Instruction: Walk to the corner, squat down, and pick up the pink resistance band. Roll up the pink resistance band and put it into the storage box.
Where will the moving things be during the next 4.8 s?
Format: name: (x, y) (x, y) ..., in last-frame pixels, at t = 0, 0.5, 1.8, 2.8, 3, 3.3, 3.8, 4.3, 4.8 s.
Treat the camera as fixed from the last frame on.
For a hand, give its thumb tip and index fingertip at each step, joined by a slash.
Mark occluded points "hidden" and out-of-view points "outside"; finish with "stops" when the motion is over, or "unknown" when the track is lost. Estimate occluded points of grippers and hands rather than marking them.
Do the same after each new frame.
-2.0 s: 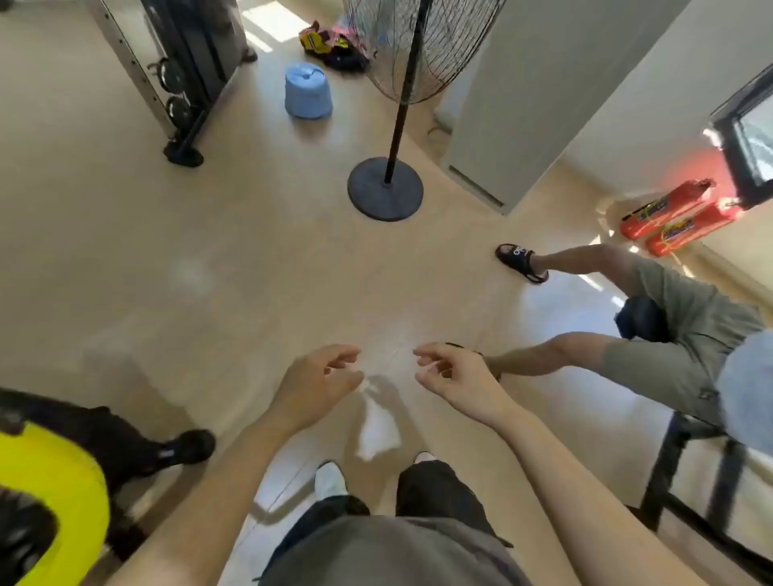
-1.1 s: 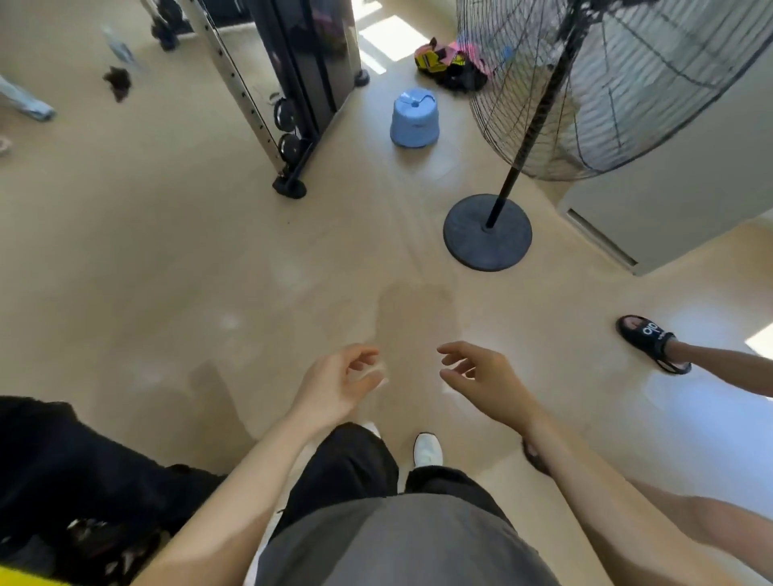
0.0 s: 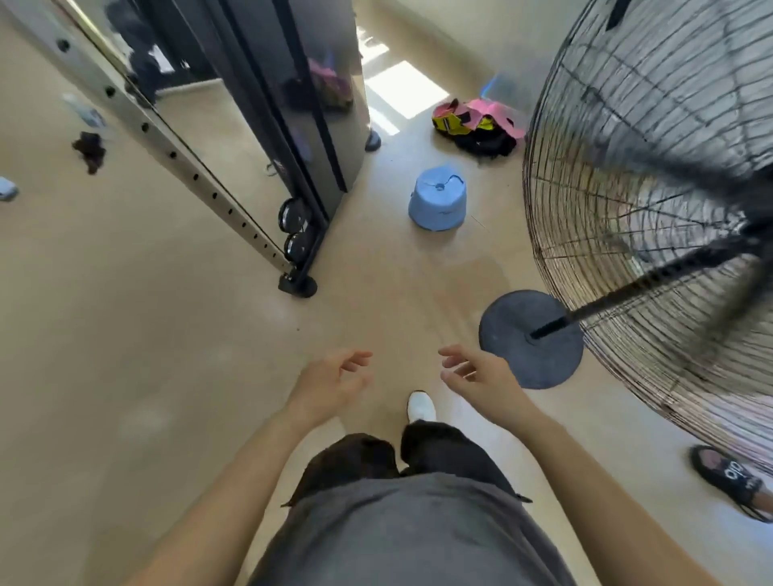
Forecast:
pink wrap band with black velcro tab: (457, 111) (457, 111) (457, 111) (457, 111) (457, 111) (457, 111) (467, 113) (458, 74) (485, 26)
left hand: (369, 374)/(372, 356) (325, 227)/(330, 217) outside outside outside (467, 40)/(466, 44) (455, 101)/(455, 103) (465, 57)/(464, 56) outside/(495, 1)
right hand: (443, 373)/(437, 355) (395, 211)/(394, 202) (492, 8)/(495, 10) outside outside (496, 44)/(495, 47) (463, 94)/(464, 96) (468, 66)/(468, 65) (495, 8)/(496, 8)

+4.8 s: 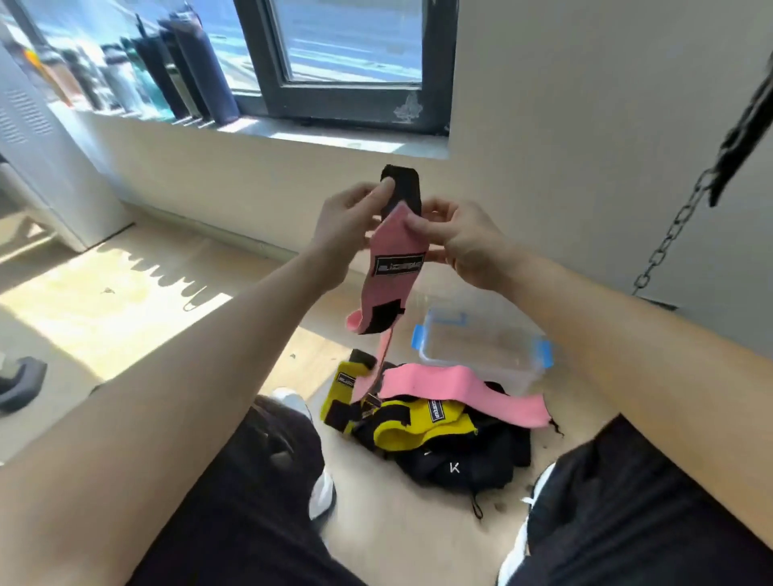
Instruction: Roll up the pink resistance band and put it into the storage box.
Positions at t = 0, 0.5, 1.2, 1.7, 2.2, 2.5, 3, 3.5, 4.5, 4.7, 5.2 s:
pink wrap band with black velcro tab: (391, 268) (473, 244) (504, 286) (498, 301) (491, 296) (488, 310) (491, 319) (510, 335) (499, 351) (489, 345) (478, 333)
pink wrap band with black velcro tab: (465, 389) (465, 389) (465, 389) (465, 389) (465, 389) (465, 389) (479, 398) (451, 404) (428, 374) (429, 346) (418, 300)
left hand: (393, 186)/(396, 202) (431, 314)/(427, 313) (456, 283)/(451, 292) (417, 346)/(418, 341) (450, 380)/(457, 365) (436, 382)/(454, 364) (437, 379)/(434, 377) (398, 401)/(398, 397) (422, 353)/(416, 354) (441, 326)/(435, 326) (431, 279)/(432, 283)
right hand: (405, 219)/(405, 217) (517, 166)/(529, 165) (523, 232)/(528, 230) (521, 243)/(530, 240) (536, 237)/(542, 242) (516, 272)/(526, 268) (517, 272)/(521, 269) (539, 276)/(545, 271) (485, 318)/(492, 327) (472, 299)/(479, 305) (470, 274)/(467, 276)

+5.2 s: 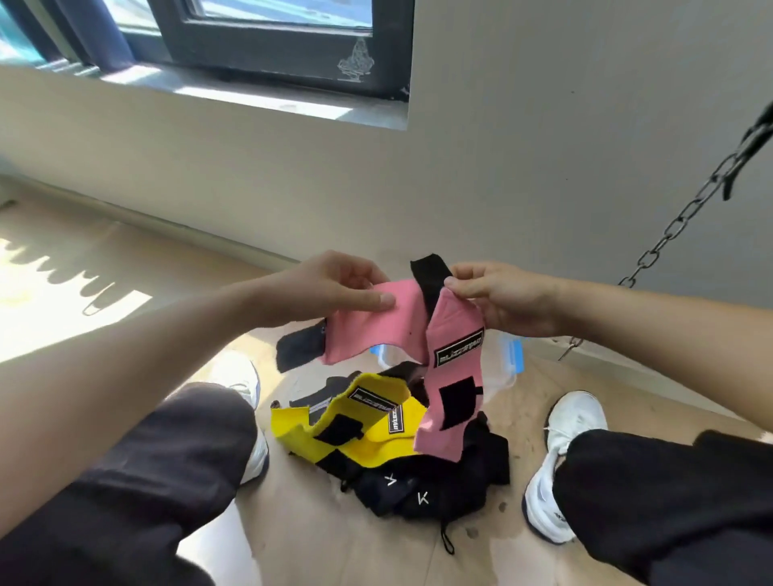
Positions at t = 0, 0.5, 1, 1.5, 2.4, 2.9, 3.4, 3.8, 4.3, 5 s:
pink wrap band with black velcro tab: (454, 369) (470, 348) (440, 357) (432, 362) (476, 365) (457, 354) (475, 382) (496, 382) (473, 387) (460, 381)
pink wrap band with black velcro tab: (374, 324) (370, 302) (363, 312) (343, 304) (356, 316) (386, 333) (402, 362) (360, 341) (375, 354) (373, 348)
left hand: (391, 301)/(393, 300) (369, 276)/(371, 262) (387, 286)/(388, 284) (376, 276)/(361, 278) (369, 308)/(364, 295) (386, 315)/(390, 334) (401, 343)/(402, 343) (387, 324)/(380, 332) (397, 335)/(399, 338) (415, 350)/(410, 336)
right hand: (442, 286)/(439, 292) (470, 260)/(454, 263) (427, 269)/(421, 279) (423, 274)/(407, 277) (449, 284)/(440, 287) (450, 275)/(451, 285) (446, 307)/(447, 324) (470, 291)/(478, 304) (433, 339)/(439, 344) (419, 353)/(451, 341)

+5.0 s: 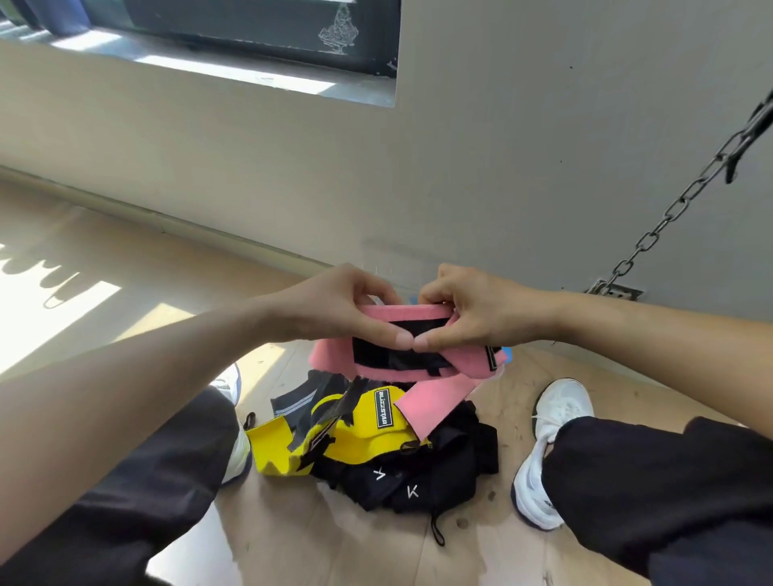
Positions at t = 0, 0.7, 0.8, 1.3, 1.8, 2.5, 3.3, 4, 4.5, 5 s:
pink wrap band with black velcro tab: (457, 375) (466, 379) (469, 379) (475, 376) (463, 383) (508, 386) (461, 406) (448, 444) (545, 450) (488, 400)
pink wrap band with black velcro tab: (368, 344) (422, 323) (427, 325) (441, 328) (377, 347) (397, 316) (424, 251) (396, 238) (452, 257) (418, 272)
yellow wrap band with black velcro tab: (290, 441) (302, 433) (310, 428) (267, 474) stops
left hand: (408, 343)/(402, 327) (397, 373)/(386, 352) (387, 358)/(391, 353) (402, 334)/(403, 283) (415, 332)/(408, 323) (375, 314)/(368, 312) (387, 233)/(388, 206) (386, 105)/(355, 109) (435, 132)/(450, 112) (415, 176)/(423, 171)
right hand: (412, 345)/(446, 331) (435, 310)/(428, 301) (438, 313)/(430, 304) (462, 312)/(449, 304) (430, 357)/(436, 324) (483, 308)/(496, 311) (445, 175)/(433, 187) (424, 141)/(418, 99) (477, 97)/(453, 136) (436, 172)/(422, 174)

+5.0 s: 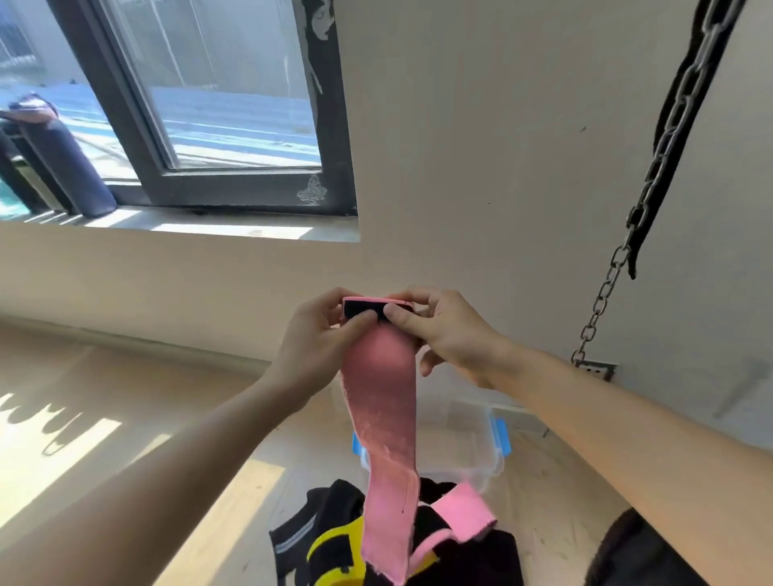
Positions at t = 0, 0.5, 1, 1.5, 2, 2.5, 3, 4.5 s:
pink wrap band with black velcro tab: (461, 512) (440, 495) (437, 494) (445, 488) (443, 489) (446, 490) (450, 492) (456, 500)
pink wrap band with black velcro tab: (384, 393) (387, 415) (386, 419) (393, 408) (384, 399) (388, 400) (386, 398) (395, 399)
left hand: (371, 313)/(376, 309) (377, 338)/(383, 350) (375, 362)/(377, 347) (380, 334)/(392, 348) (368, 349)/(370, 326) (380, 345)/(391, 342) (375, 347)/(373, 333) (381, 369)/(376, 343)
right hand: (386, 309)/(377, 309) (397, 350)/(382, 333) (393, 347)/(387, 345) (403, 349)/(398, 335) (393, 328)/(379, 342) (393, 345)/(386, 330) (389, 346)/(382, 336) (391, 349)/(385, 345)

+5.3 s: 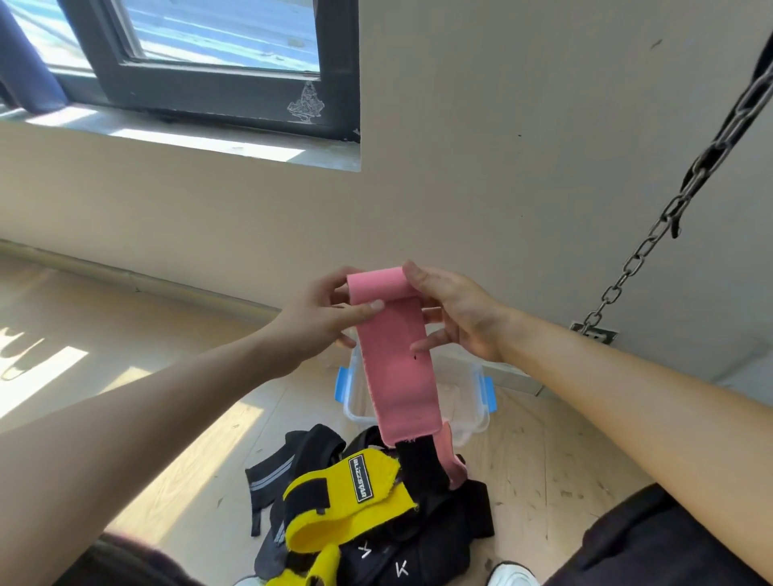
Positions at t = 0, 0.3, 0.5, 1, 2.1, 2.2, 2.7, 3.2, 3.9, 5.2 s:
pink wrap band with black velcro tab: (449, 457) (449, 454) (445, 452) (437, 441) (441, 431) (445, 435) (438, 443) (413, 420) (370, 398) (372, 366)
pink wrap band with black velcro tab: (393, 344) (394, 334) (392, 330) (385, 327) (395, 296) (397, 296) (399, 301) (387, 297) (383, 282) (390, 288)
left hand: (380, 305)/(380, 288) (385, 304)/(390, 297) (376, 266)/(390, 303) (376, 280)/(382, 279) (391, 295)/(378, 245) (394, 304)/(380, 240) (392, 302)/(402, 296) (383, 323)/(382, 266) (371, 293)/(378, 273) (378, 306)/(377, 267)
right hand: (401, 265)/(382, 284) (397, 279)/(389, 277) (398, 283)/(395, 264) (399, 264)/(379, 289) (411, 247)/(393, 252) (411, 260)/(400, 247) (419, 298)/(401, 257) (404, 282)/(394, 285) (401, 311)/(395, 262) (412, 266)/(384, 291)

